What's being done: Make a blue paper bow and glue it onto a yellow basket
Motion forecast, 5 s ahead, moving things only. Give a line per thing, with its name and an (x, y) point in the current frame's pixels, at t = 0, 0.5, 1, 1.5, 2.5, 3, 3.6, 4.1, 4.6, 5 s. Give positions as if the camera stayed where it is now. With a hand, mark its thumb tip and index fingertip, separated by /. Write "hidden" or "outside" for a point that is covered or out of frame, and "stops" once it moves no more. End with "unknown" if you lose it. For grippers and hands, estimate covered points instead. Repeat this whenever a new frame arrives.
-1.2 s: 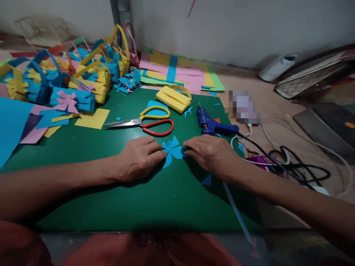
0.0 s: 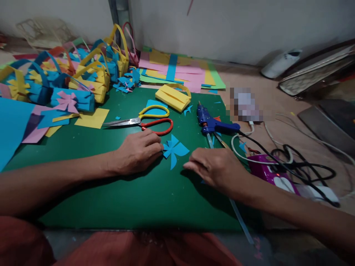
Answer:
left hand: (163, 150)/(161, 151) (164, 157)/(162, 155) (165, 162)/(161, 158) (165, 162)/(161, 158) (166, 170)/(164, 160) (167, 169)/(165, 161) stops
right hand: (184, 161)/(193, 167) (187, 165)/(182, 166) (189, 155)/(192, 154) (188, 159)/(187, 155) (190, 159)/(190, 156) (185, 171)/(188, 170) (181, 156)/(181, 151) (179, 157)/(179, 152) (179, 157)/(176, 153) (180, 156)/(176, 150)

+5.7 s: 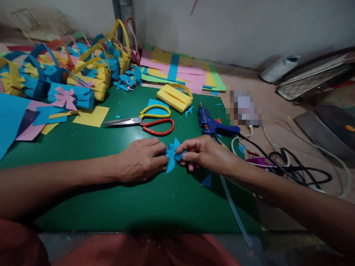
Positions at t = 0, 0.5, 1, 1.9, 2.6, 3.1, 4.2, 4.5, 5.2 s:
right hand: (178, 157)/(176, 156) (176, 156)/(177, 157) (171, 159)/(177, 158) (178, 158)/(180, 159) (178, 158)/(181, 158) (178, 158)/(181, 158) (179, 157)/(180, 158) (181, 156)/(180, 158) (181, 154)/(175, 157)

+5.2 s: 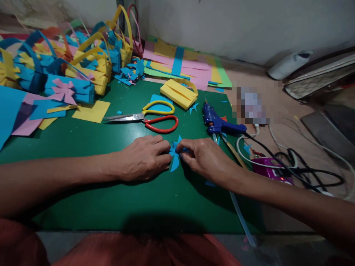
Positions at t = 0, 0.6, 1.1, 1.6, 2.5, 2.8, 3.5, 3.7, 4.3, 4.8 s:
right hand: (185, 153)/(178, 156) (196, 162)/(180, 156) (198, 163)/(179, 155) (199, 161)/(178, 153) (192, 158)/(188, 156) (184, 156)/(187, 160) stops

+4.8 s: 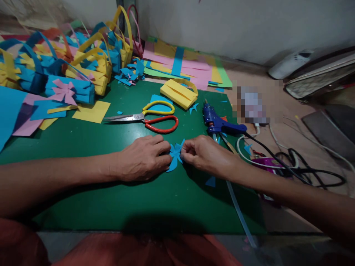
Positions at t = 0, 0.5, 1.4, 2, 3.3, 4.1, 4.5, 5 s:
left hand: (169, 165)/(168, 161) (170, 165)/(169, 160) (170, 164)/(167, 160) (170, 162)/(169, 157) (172, 174)/(174, 155) (174, 174)/(174, 156) (177, 178)/(171, 157) (174, 174)/(171, 158)
right hand: (184, 155)/(187, 161) (182, 154)/(183, 160) (193, 164)/(182, 159) (196, 166)/(180, 157) (199, 156)/(178, 153) (187, 171)/(188, 161) (193, 162)/(187, 159) (185, 161)/(183, 165)

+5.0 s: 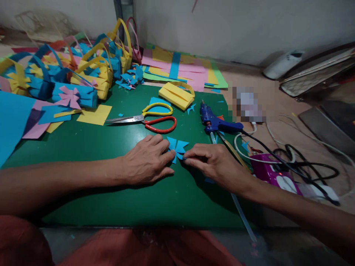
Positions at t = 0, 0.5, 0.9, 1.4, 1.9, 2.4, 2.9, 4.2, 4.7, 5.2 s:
left hand: (174, 171)/(170, 156) (173, 171)/(170, 156) (173, 171)/(170, 156) (172, 169)/(169, 157) (172, 168)/(170, 158) (171, 168)/(171, 158) (172, 169)/(170, 158) (175, 177)/(174, 154) (169, 174)/(177, 154) (172, 154)/(177, 145)
right hand: (183, 159)/(182, 162) (180, 153)/(185, 159) (180, 155)/(187, 159) (180, 155)/(185, 158) (182, 155)/(185, 158) (183, 156)/(185, 159) (184, 156)/(185, 159) (194, 147)/(191, 150) (201, 159)/(179, 153) (196, 163)/(179, 157)

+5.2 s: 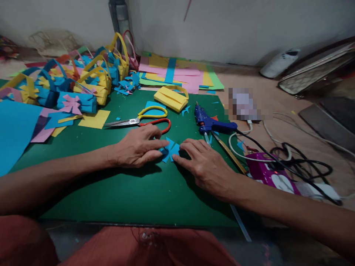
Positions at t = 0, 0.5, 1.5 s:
left hand: (162, 153)/(170, 145) (172, 179)/(170, 165) (176, 180)/(171, 162)
right hand: (189, 162)/(173, 157) (189, 162)/(174, 162) (197, 154)/(184, 155)

